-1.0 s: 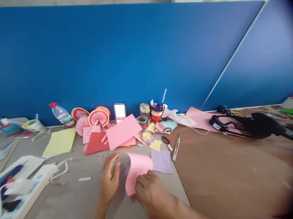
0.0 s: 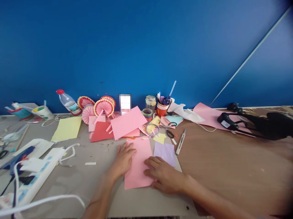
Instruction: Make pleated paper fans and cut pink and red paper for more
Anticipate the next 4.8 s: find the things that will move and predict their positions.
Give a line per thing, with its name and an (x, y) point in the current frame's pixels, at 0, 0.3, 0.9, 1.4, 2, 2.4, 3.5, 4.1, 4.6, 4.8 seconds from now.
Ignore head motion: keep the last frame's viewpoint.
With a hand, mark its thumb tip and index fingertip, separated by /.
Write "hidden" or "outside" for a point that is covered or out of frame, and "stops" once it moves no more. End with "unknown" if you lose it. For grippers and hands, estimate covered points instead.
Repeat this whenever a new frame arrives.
large pink paper sheet: (138, 163) (139, 154) (142, 166) (139, 169) (142, 170) stops
pink paper with yellow and red edge: (128, 123) (128, 123) (128, 123) (128, 123) (129, 119) (136, 120) (152, 133) (151, 130) (149, 130) (148, 131)
stack of colored tape rolls: (147, 114) (147, 114) (147, 114) (147, 114) (147, 114) (147, 114) (147, 114) (145, 110) (154, 103) (150, 107)
left hand: (128, 156)/(136, 152) (135, 155)/(140, 152) (119, 156)/(122, 156) (123, 150)/(126, 149) (125, 133)/(125, 126) (126, 132)/(131, 127) (141, 139)/(148, 138) stops
right hand: (152, 186)/(146, 176) (150, 173)/(146, 173) (160, 151)/(154, 143) (147, 172)/(144, 164) (147, 174)/(143, 163) (150, 164)/(145, 155) unknown

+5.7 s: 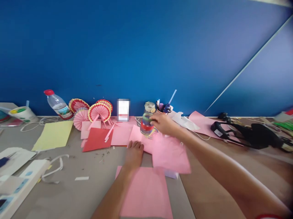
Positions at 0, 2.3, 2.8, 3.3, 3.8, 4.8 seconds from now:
large pink paper sheet: (146, 192) (146, 192) (146, 192) (146, 192) (146, 192) (138, 197)
pink paper with yellow and red edge: (158, 146) hidden (147, 142) (146, 139) (150, 140) (154, 141)
stack of colored tape rolls: (147, 124) (148, 122) (154, 124) stops
right hand: (153, 120)/(151, 122) (151, 130)/(148, 118) (154, 158)/(152, 144) (155, 150)/(153, 139) (157, 155)/(152, 151) (137, 201)/(134, 185)

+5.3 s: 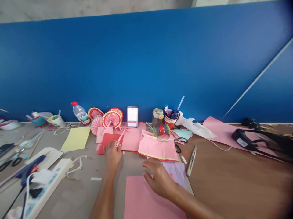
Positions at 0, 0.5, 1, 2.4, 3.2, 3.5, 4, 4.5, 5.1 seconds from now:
thin roll of double-sided tape: hidden hidden hidden (186, 130) (146, 145) (146, 147) (156, 147) (158, 146) (152, 150)
left hand: (119, 145)/(119, 142) (122, 147)/(118, 141) (131, 147)/(131, 141) (160, 138)/(159, 128) (145, 148)/(147, 149) (142, 147)/(144, 150) (149, 155)/(149, 144) (149, 156)/(151, 148) (143, 149)/(144, 151)
right hand: (146, 173)/(141, 167) (149, 165)/(144, 160) (167, 147)/(162, 145) (194, 139)/(191, 141) (149, 154)/(148, 157) (149, 156)/(150, 161) (153, 155)/(151, 157) (155, 152)/(153, 154) (155, 155)/(154, 157)

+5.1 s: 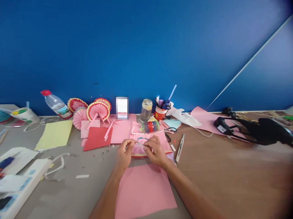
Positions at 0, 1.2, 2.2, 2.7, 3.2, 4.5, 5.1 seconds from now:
thin roll of double-sided tape: (143, 142) (150, 151) (154, 147) (156, 146) (158, 147) (165, 160) (170, 157)
long white tape strip: hidden (142, 149) (141, 148) (141, 147) (141, 148) (141, 172) (141, 171)
left hand: (133, 142)/(135, 144) (134, 144)/(136, 147) (131, 143)/(132, 146) (129, 143)/(130, 145) (129, 143)/(129, 145) (120, 175)/(121, 178) (119, 175)/(121, 178)
right hand: (146, 147)/(144, 149) (159, 154)/(159, 159) (163, 154)/(160, 157) (163, 154)/(160, 156) (163, 154)/(162, 158) (165, 167)/(166, 170) (170, 163)/(167, 167)

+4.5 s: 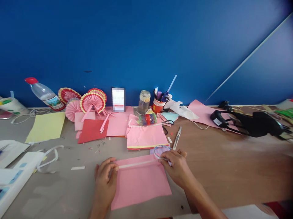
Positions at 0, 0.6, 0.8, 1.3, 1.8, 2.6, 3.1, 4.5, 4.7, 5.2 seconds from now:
thin roll of double-sided tape: (162, 152) (166, 149) (166, 149) (164, 148) (166, 147) (159, 123) (157, 127) stops
long white tape strip: (137, 164) (138, 162) (137, 161) (137, 161) (137, 160) (125, 129) (137, 134) (137, 126) stops
left hand: (116, 167)/(117, 170) (115, 166)/(117, 169) (115, 166)/(117, 168) (113, 164)/(115, 166) (113, 165)/(115, 166) (108, 133)/(117, 134) (123, 126)/(133, 134) (124, 136)/(136, 130) (126, 137)/(139, 129) (127, 137)/(141, 131)
right hand: (162, 158)/(162, 161) (167, 155)/(164, 158) (165, 154)/(163, 157) (167, 158)/(161, 157) (168, 157)/(164, 158) (158, 132)/(154, 133) (148, 129)/(142, 125) (142, 132)/(139, 134) (142, 131)/(140, 133) (143, 130)/(141, 134)

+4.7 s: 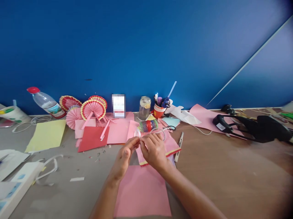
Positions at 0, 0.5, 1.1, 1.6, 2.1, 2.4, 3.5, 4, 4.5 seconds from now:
long white tape strip: (138, 134) (138, 134) (138, 134) (138, 135) (138, 136) (137, 136) (131, 156) (119, 163) (131, 182)
left hand: (126, 147)/(140, 138) (127, 147)/(141, 139) (125, 145)/(141, 140) (125, 142)/(140, 144) (123, 141)/(139, 144) (123, 142)/(138, 143) (113, 153)/(123, 160) (83, 154)/(97, 165) (107, 173)/(109, 178)
right hand: (143, 140)/(141, 142) (143, 139)/(142, 143) (144, 140)/(142, 144) (144, 144)/(143, 147) (145, 143)/(142, 147) (142, 144)/(141, 147) (141, 154)/(137, 155) (146, 161)/(142, 165) (153, 191)/(151, 194)

